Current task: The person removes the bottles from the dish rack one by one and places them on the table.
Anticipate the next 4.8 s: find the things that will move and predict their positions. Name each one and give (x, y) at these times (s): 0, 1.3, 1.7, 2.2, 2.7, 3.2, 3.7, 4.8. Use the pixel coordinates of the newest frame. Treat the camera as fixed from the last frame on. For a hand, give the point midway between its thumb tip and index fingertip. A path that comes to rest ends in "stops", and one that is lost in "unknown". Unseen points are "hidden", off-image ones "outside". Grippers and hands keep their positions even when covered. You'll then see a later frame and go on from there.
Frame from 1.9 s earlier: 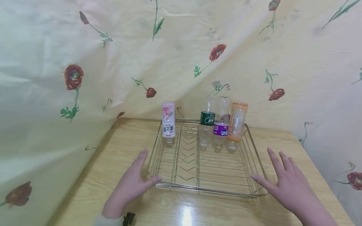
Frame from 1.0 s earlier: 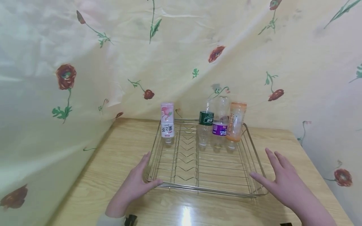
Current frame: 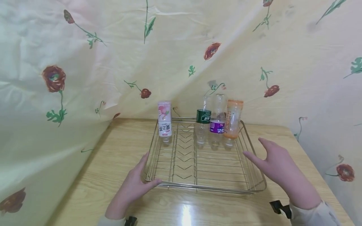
right hand: (258, 145) (251, 134) (248, 130) (246, 127) (244, 126) (241, 125) (238, 129) (236, 129)

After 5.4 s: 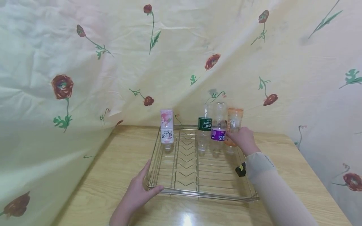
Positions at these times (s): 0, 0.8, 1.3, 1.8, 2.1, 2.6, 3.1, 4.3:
orange-labeled plastic bottle: (234, 128) (235, 127) (238, 126) (240, 124) (240, 122) (239, 121) (237, 120) (234, 123)
right hand: (236, 135) (239, 134) (241, 133) (244, 131) (245, 129) (244, 127) (243, 126) (242, 131)

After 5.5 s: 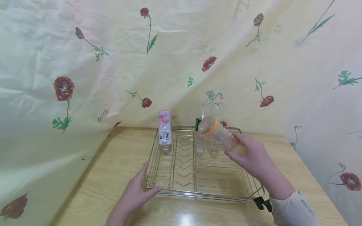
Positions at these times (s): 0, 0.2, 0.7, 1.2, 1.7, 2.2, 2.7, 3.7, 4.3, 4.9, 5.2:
orange-labeled plastic bottle: (223, 137) (223, 138) (220, 142) (217, 145) (215, 149) (212, 152) (207, 157) (201, 164) (199, 165) (197, 166) (196, 166)
right hand: (235, 144) (235, 145) (233, 147) (231, 150) (228, 152) (225, 156) (221, 160) (214, 165) (210, 167) (207, 168) (206, 168)

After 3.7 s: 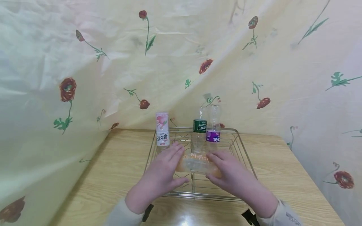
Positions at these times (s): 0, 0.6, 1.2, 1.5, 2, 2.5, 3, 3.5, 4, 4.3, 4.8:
orange-labeled plastic bottle: (199, 164) (197, 165) (196, 167) (194, 167) (191, 166) (189, 165) (184, 164) (180, 162) (175, 157) (173, 156) (169, 153)
left hand: (193, 164) (195, 167) (193, 167) (192, 168) (189, 167) (183, 166) (179, 166) (175, 166) (171, 162) (169, 161) (164, 158)
right hand: (212, 165) (208, 167) (205, 168) (204, 168) (202, 167) (206, 163) (213, 158) (223, 157) (232, 159) (236, 162) (241, 167)

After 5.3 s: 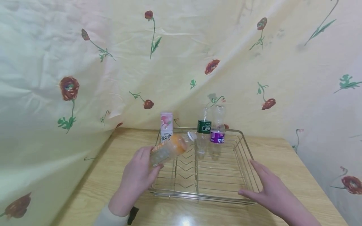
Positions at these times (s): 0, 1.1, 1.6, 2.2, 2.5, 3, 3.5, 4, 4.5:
orange-labeled plastic bottle: (168, 150) (149, 145) (145, 142) (138, 142) (137, 143) (136, 144) (134, 148) (132, 148) (131, 150)
left hand: (164, 158) (150, 153) (146, 152) (141, 152) (141, 153) (141, 154) (139, 155) stops
right hand: (250, 175) (258, 181) stops

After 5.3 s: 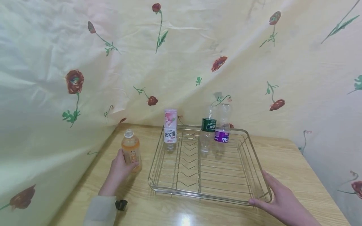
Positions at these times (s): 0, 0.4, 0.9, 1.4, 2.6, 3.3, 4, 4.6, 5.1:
left hand: (138, 157) (139, 158) (139, 158) (140, 157) (133, 143) unknown

